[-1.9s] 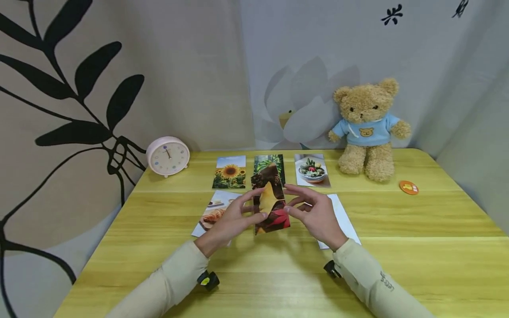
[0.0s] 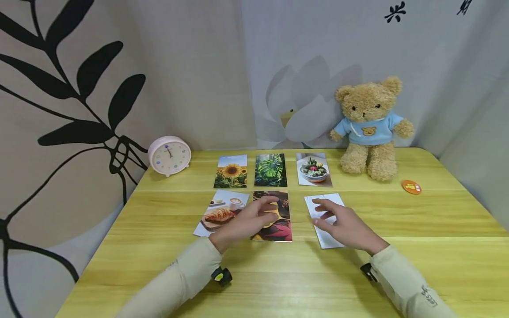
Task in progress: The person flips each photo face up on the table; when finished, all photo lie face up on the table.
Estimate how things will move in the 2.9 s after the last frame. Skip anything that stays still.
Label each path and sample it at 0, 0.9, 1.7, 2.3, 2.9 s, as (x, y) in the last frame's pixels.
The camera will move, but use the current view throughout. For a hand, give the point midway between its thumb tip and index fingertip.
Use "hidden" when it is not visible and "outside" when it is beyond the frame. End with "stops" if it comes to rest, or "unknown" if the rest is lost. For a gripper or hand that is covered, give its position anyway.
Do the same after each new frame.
fruit tart photo: (329, 219) (331, 218) (319, 217) (320, 208) (321, 218)
left hand: (274, 206) (306, 209) (317, 198) (313, 200) (305, 210)
right hand: (307, 209) (332, 217) (318, 204) (332, 198) (336, 206)

